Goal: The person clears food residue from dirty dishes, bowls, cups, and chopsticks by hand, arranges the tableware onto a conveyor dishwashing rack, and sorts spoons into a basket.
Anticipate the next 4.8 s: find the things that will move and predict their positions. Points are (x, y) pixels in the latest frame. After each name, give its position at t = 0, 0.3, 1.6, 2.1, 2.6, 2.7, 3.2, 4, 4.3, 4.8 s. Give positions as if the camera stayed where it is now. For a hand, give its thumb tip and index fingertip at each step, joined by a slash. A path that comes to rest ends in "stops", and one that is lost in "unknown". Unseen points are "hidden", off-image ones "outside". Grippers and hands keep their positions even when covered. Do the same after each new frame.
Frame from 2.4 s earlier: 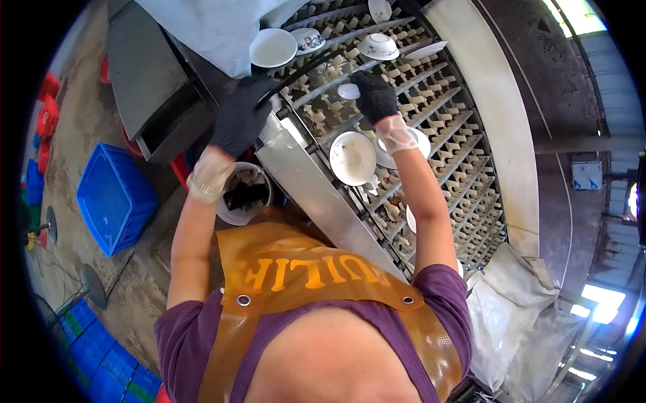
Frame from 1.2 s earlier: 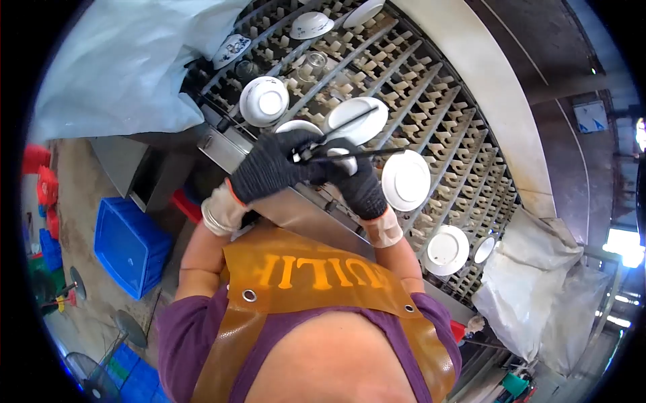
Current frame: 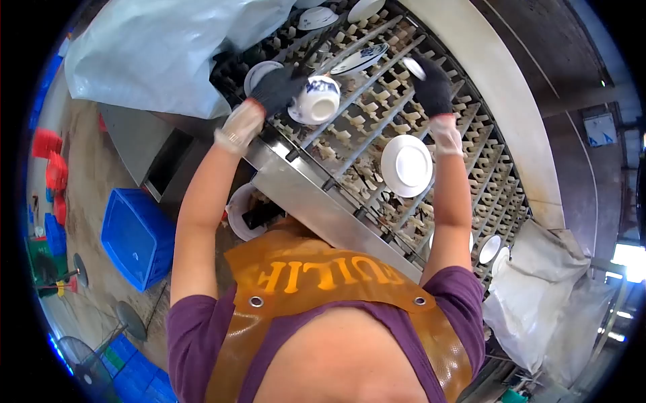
bundle of black chopsticks: (311, 52) hidden (257, 232) (389, 209) (446, 222) (451, 221) (389, 220) (396, 232) (402, 238) (413, 245)
small white cup: (414, 68) (430, 147) (419, 141) (464, 211) hidden hidden hidden hidden hidden hidden
blue-patterned plate: (407, 165) (407, 166) (407, 140) (411, 130) stops
blue-patterned plate: (449, 242) (449, 242) (449, 242) (449, 242) (453, 241) (462, 244) (454, 207) (456, 198) stops
blue-rimmed plate: hidden hidden (441, 254) (441, 254) (441, 254) (448, 248) (450, 221) (456, 213) stops
left hand: (302, 81)/(300, 77) (298, 63)/(297, 57) (261, 241)/(260, 231) (396, 225)/(401, 219) (451, 233)/(450, 228) (461, 228)/(460, 223) (398, 214)/(402, 206) (399, 226)/(407, 216) (405, 232)/(412, 221) (419, 244)/(421, 229)
right hand: (412, 73)/(412, 60) (420, 150)/(430, 139) (432, 135)/(421, 128) (456, 220)/(469, 212) (448, 245)/(469, 230) (456, 251)/(473, 234) (464, 214)/(460, 214) (463, 229)/(469, 205) (462, 215)/(471, 196) (468, 248)/(475, 228)

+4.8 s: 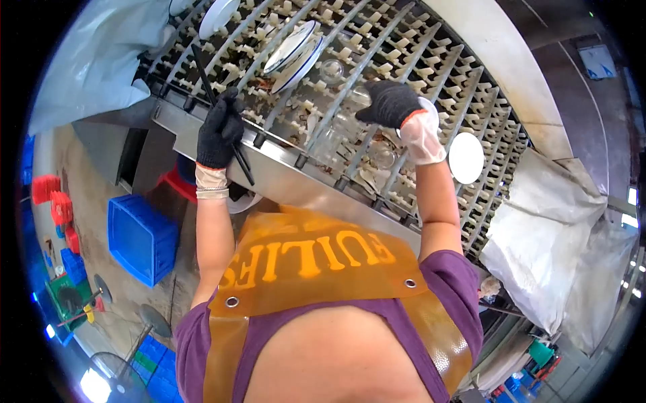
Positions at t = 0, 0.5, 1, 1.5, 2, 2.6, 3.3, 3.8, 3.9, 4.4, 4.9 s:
bundle of black chopsticks: (222, 113) (316, 114) (336, 131) (301, 118) (234, 145) (270, 157) (331, 171) (331, 171) (343, 181) (406, 178) (448, 211)
blue-patterned bowl: (426, 114) (424, 107) (422, 93) stops
blue-patterned plate: (465, 157) (465, 157) (465, 157) (465, 157) (462, 152) (430, 150) stops
clear drinking glass: (325, 147) (325, 147) (308, 129) (291, 113) (293, 128) (293, 128) hidden hidden hidden hidden hidden
left hand: (224, 107)/(235, 93) (328, 134)/(317, 116) (334, 165)/(322, 127) (308, 131)/(297, 104) (232, 119)/(249, 125) (261, 131)/(277, 135) (326, 149)/(344, 147) (327, 149)/(341, 146) (354, 171)/(351, 153) (396, 178)/(405, 177) (452, 205)/(456, 208)
right hand: (361, 117)/(371, 90) (420, 117)/(430, 96) (351, 142)/(353, 114) (340, 140)/(357, 114) (469, 161)/(483, 163) (475, 187)/(491, 176) (492, 205)/(498, 196) (479, 209)/(488, 192) (476, 188)/(490, 179) (459, 305)/(460, 310) (442, 312)/(440, 315)

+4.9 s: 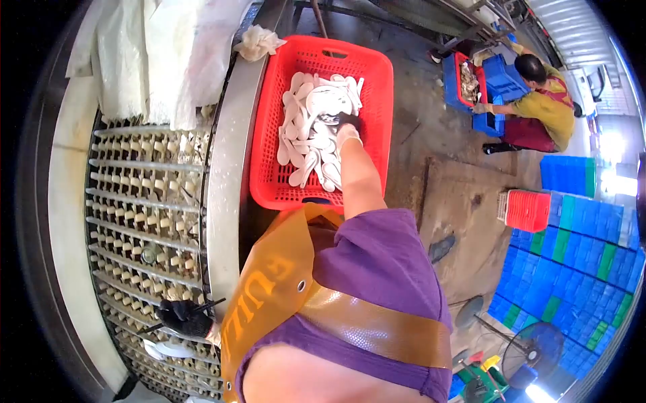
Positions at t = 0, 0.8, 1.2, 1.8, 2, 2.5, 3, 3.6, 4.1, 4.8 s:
bundle of black chopsticks: (182, 316) (184, 301) (189, 303) (182, 294) (185, 289) (172, 276) (204, 304) (195, 295) (177, 250) (180, 252)
blue-patterned plate: (328, 104) (226, 147) (159, 237) (163, 229) stops
clear drinking glass: hidden hidden hidden hidden hidden hidden hidden (134, 98) (181, 205) (191, 217)
left hand: (176, 320)/(174, 308) (173, 300)/(170, 290) (177, 302)/(173, 293) (175, 293)/(172, 283) (175, 288)/(173, 277) (166, 282)/(158, 260) (197, 319)/(196, 311) (191, 304)/(193, 293) (170, 239)/(162, 230) (176, 237)/(170, 235)
right hand: (332, 110)/(340, 104) (232, 121)/(221, 115) (148, 237)/(137, 230) (151, 111)/(150, 107) (161, 97)/(159, 97) (177, 203)/(169, 205) (123, 114)/(115, 111) (124, 109)/(114, 102) (151, 224)/(145, 227) (169, 230)/(165, 225)

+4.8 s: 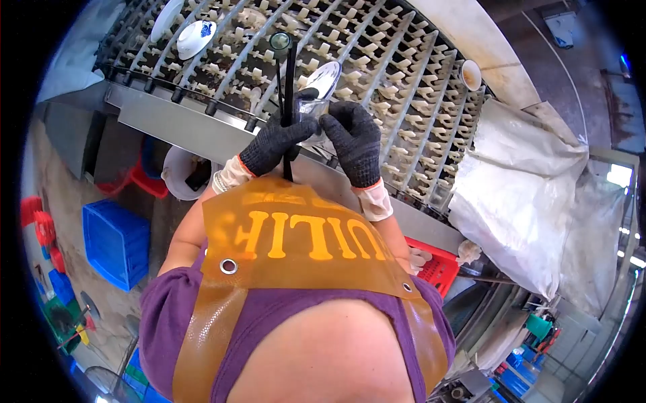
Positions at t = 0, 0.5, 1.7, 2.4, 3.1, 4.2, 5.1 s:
bundle of black chopsticks: (287, 111) (265, 118) (235, 128) (244, 141) (257, 138) (319, 146) hidden
clear drinking glass: (311, 114) (284, 109) (267, 114) (380, 96) stops
white ceramic bowl: (470, 75) (470, 75) (470, 75) (470, 75) (457, 67) (441, 72) (425, 83)
left hand: (310, 123)/(312, 102) (288, 131)/(291, 101) (247, 121)/(248, 104) (242, 136)/(247, 114) (245, 133)/(257, 116) (307, 130)/(323, 121) (194, 185)/(183, 180)
right hand: (324, 120)/(331, 113) (339, 126)/(336, 130) (296, 163)/(293, 111) (431, 77)/(441, 69) (456, 64)/(460, 61) (445, 69)/(455, 64) (479, 140)/(481, 130)

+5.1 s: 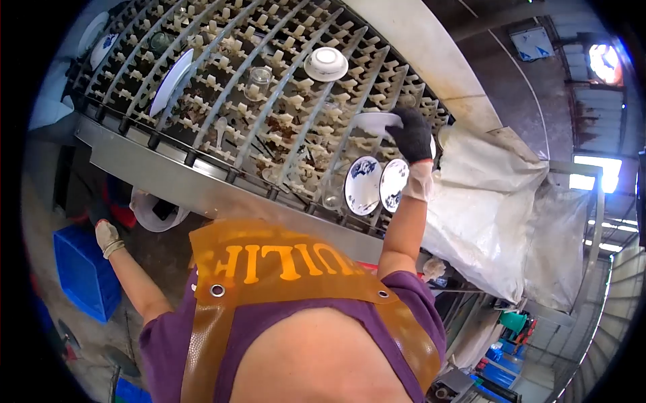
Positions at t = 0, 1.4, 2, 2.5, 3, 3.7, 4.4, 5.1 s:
bundle of black chopsticks: hidden (154, 159) (162, 160) (172, 170) (186, 173) (201, 184) (218, 190) (229, 196)
blue-patterned plate: (378, 124) (361, 103) stops
clear drinking glass: (334, 191) (320, 184) (306, 173) stops
blue-patterned plate: (395, 185) (395, 185) (395, 202) (378, 188) stops
blue-patterned bowl: hidden (431, 186) (431, 186) (435, 184) (413, 174) (402, 181) stops
blue-patterned bowl: hidden (419, 92) (419, 92) (419, 92) (419, 92) (419, 92) (419, 92) (396, 135)
left hand: (97, 192)/(89, 186) (153, 152)/(146, 139) (165, 153)/(158, 146) (179, 159)/(174, 148) (191, 164)/(187, 153) (207, 170)/(198, 162) (222, 191)/(215, 182) (231, 202)/(226, 193)
right hand: (390, 127)/(392, 114) (314, 198)/(332, 162) (404, 211)/(415, 205) (422, 188)/(432, 184) (434, 189)/(432, 187) (394, 216)/(404, 206) (430, 121)/(439, 112) (412, 134)/(408, 126)

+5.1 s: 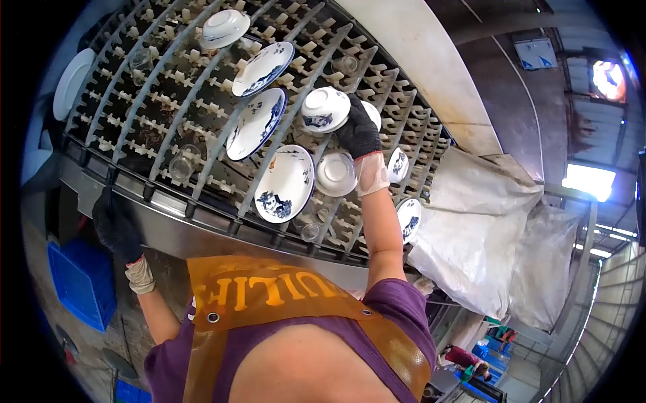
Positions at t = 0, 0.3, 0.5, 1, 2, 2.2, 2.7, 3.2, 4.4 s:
bundle of black chopsticks: (109, 196) (115, 201) (119, 206) (127, 211) (152, 222) (156, 222) (165, 224) (177, 235) (222, 248)
blue-patterned bowl: hidden (371, 93) (386, 79) stops
blue-patterned dish: hidden hidden hidden (430, 149) (430, 128) stops
small white bowl: hidden hidden hidden hidden (460, 163) (460, 163) (454, 152) (433, 142) (433, 142)
blue-rimmed plate: hidden hidden hidden hidden hidden hidden (385, 215) (385, 215) (400, 233)
left hand: (111, 202)/(106, 193) (115, 205)/(111, 195) (121, 205)/(117, 196) (130, 209)/(124, 205) (157, 223)/(148, 217) (159, 223)/(151, 217) (170, 227)/(161, 221) (182, 234)/(174, 228) (229, 252)/(220, 247)
right hand: (344, 107)/(340, 95) (385, 88)/(388, 81) (413, 90)/(418, 86) (425, 168)/(432, 171) (408, 178)/(416, 164) (422, 169)/(433, 160) (442, 157)/(448, 153) (445, 164)/(444, 162) (425, 234)/(421, 228)

